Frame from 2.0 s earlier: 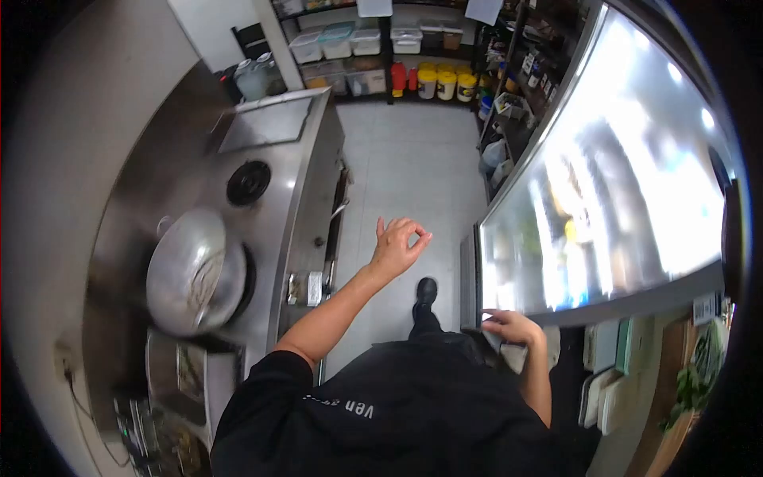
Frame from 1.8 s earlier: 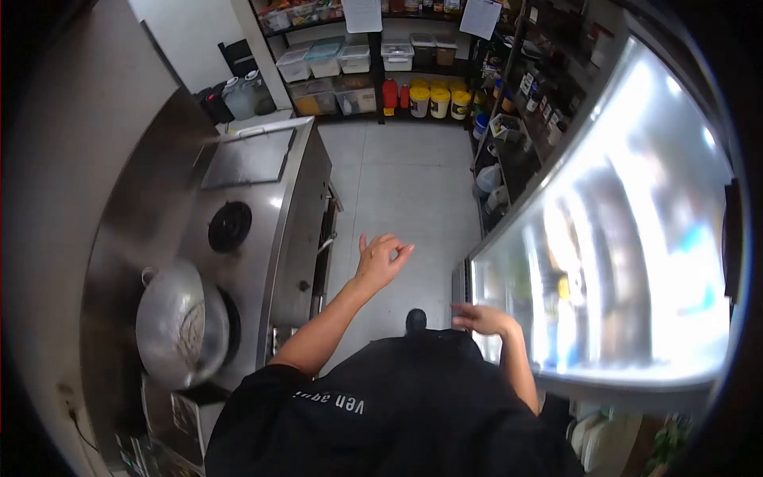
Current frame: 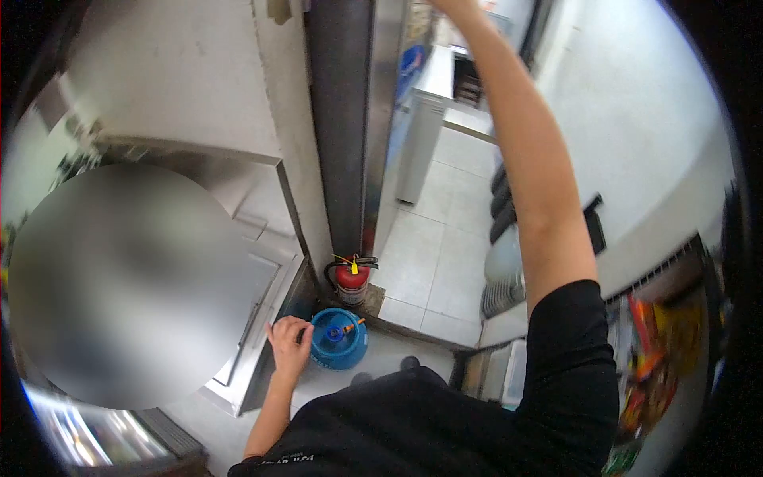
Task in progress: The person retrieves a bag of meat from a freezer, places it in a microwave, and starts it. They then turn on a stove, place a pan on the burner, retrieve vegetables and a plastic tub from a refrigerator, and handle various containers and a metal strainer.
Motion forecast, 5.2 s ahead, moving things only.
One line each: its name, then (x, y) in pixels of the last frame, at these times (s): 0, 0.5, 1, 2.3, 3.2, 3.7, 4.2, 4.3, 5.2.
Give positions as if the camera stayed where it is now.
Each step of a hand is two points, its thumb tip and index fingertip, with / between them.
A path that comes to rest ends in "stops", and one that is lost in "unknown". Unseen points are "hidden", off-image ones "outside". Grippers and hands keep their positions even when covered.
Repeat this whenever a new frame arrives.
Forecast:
upright freezer door: hidden hidden (473, 98) (496, 82) (496, 82) (496, 82) (496, 82) (483, 91) hidden
small plastic bag of meat: hidden hidden hidden outside outside outside (424, 75) (397, 106) (128, 434)

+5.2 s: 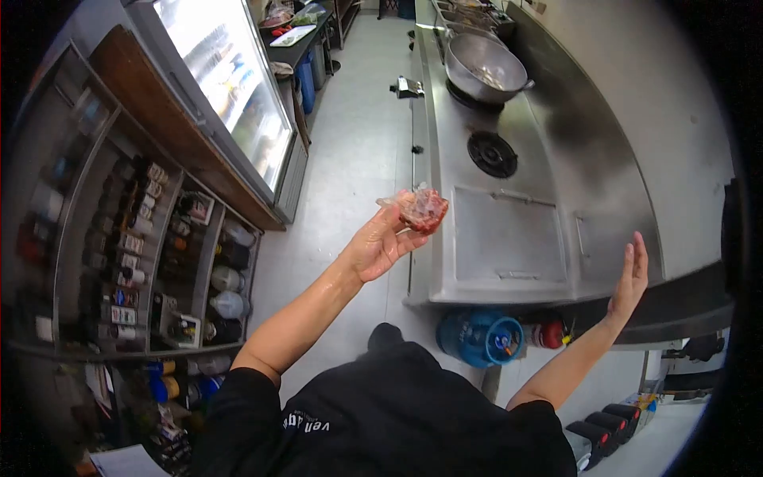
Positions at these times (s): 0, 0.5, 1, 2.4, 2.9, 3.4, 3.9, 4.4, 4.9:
small plastic bag of meat: (420, 210) (299, 68) (339, 4) outside outside outside outside hidden hidden
left hand: (392, 198)/(416, 194) (286, 63)/(300, 65) (337, 0)/(341, 5) outside outside outside outside outside outside
right hand: (634, 247)/(638, 234) (349, 55)/(347, 43) (334, 7)/outside outside outside outside outside outside outside

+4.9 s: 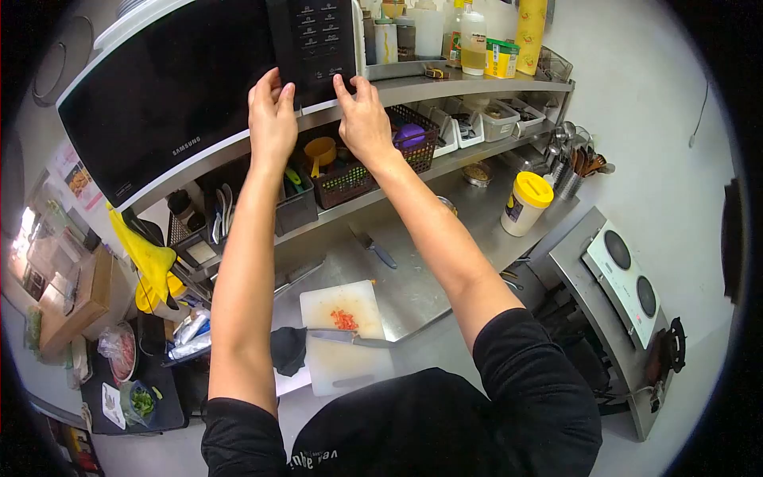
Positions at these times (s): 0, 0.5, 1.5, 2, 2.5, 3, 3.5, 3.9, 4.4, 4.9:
black microwave door: (173, 101) (195, 103) stops
frying pan with steel handle: hidden hidden hidden hidden hidden hidden (388, 276) (389, 280) (443, 310) (551, 327)
left hand: (290, 86)/(275, 73) (392, 285)/(392, 277) (518, 462)/(527, 457) (508, 460)/(521, 449) (492, 365)/(492, 357) (424, 362)/(414, 352) (392, 314)/(379, 311) (390, 296)/(380, 300) (438, 338)/(421, 343) (516, 382)/(511, 391)
right hand: (348, 106)/(338, 76) (347, 113)/(340, 80) outside outside (531, 389)/(528, 385) (531, 393)/(527, 393) (511, 409)/(506, 410) (503, 418)/(499, 421) (581, 382)/(588, 373) (647, 346)/(649, 338)

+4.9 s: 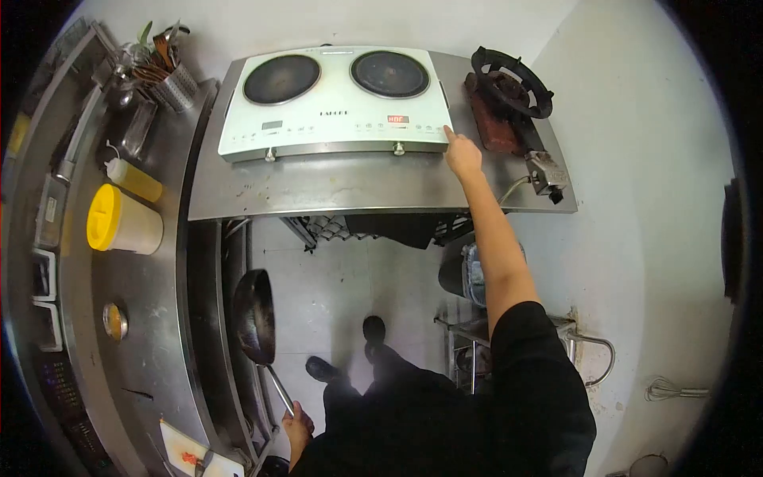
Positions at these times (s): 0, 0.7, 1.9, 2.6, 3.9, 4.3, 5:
frying pan with steel handle: (254, 316) (284, 76) (392, 57) (392, 62) (392, 62) hidden hidden
large kitchen knife: (204, 463) (204, 463) (204, 463) (204, 463) (187, 463) (182, 476) hidden
left hand: (292, 399)/(296, 412) (286, 219)/(283, 233) (385, 113)/(378, 126) (302, 398)/(283, 397) (229, 471)/(232, 464) outside/(225, 475) outside
right hand: (453, 143)/(447, 126) (404, 152)/(417, 156) (393, 162)/(390, 164) (267, 306)/(286, 304) (199, 453)/(185, 452) (195, 471)/(194, 468) outside

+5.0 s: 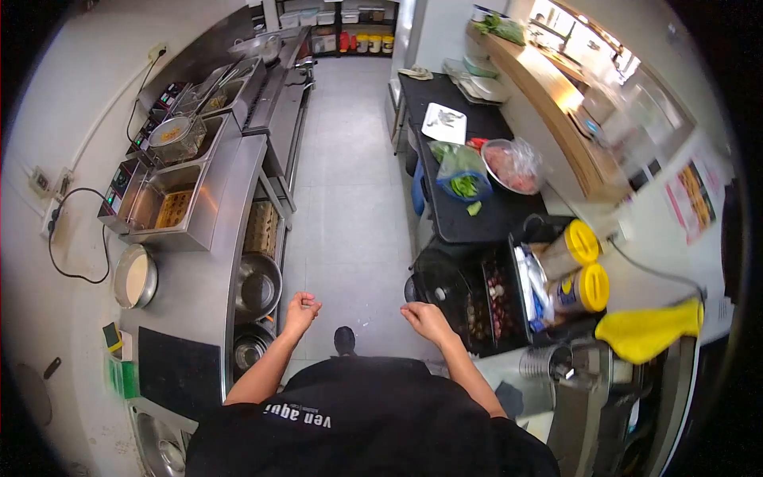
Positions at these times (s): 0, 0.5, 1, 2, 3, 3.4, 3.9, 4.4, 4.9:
glass chiller door: (432, 30) (432, 30) (432, 30) (438, 9) outside outside stops
left hand: (322, 301)/(314, 297) (367, 136)/(352, 140) (325, 70)/(324, 76) outside outside outside outside outside outside
right hand: (406, 309)/(407, 307) (428, 139)/(427, 141) (360, 47)/(359, 49) outside (345, 18)/(347, 20) (331, 31)/(330, 34) (335, 60)/(332, 61) outside/(405, 0) (403, 6)/(406, 7)

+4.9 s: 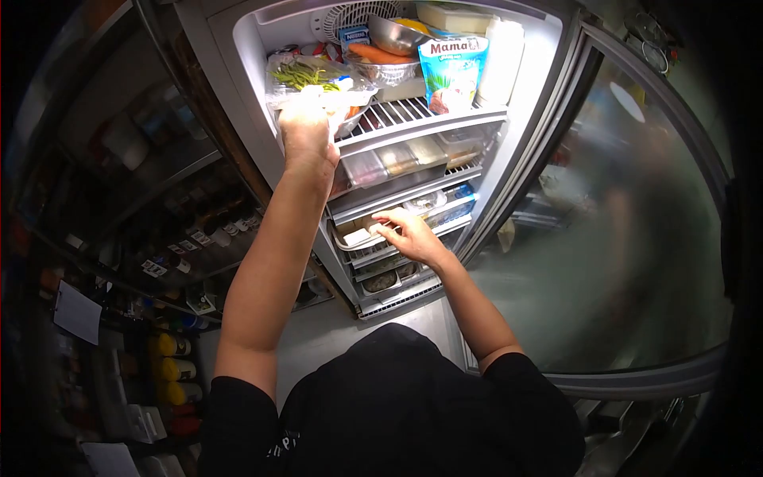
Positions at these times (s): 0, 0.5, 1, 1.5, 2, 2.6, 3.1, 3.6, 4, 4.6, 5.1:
glass chiller door: (608, 233) (608, 233) (608, 233) (608, 233) (608, 233) (608, 233) (608, 233) (608, 233) (621, 255) (630, 296) (570, 256)
clear tray of green beans: (316, 81) (335, 121) (318, 259) (315, 267) (349, 257) (325, 267) (357, 306) outside (656, 405) (653, 376) (592, 325)
small lidded plastic tub: (423, 206) (423, 206) (425, 206) (423, 206) (424, 205) (425, 212) (434, 248) (500, 398) (507, 476) (551, 453) (582, 398)
left hand: (312, 83)/(322, 85) (319, 141)/(319, 136) (249, 321)/(266, 279) (258, 328)/(269, 289) (287, 311)/(299, 273) (255, 296)/(276, 270) (286, 299)/(331, 279) (508, 460)/(524, 462) (644, 403)/(647, 395) (629, 389)/(631, 379) (556, 355)/(560, 329)
right hand: (378, 228)/(377, 216) (435, 231)/(435, 223) (426, 199)/(433, 197) (428, 202)/(429, 201) (428, 203)/(420, 205) (438, 217)/(430, 211) (454, 303)/(448, 285) (485, 450)/(489, 431) outside (540, 475)/(543, 455) (577, 419)/(575, 400)

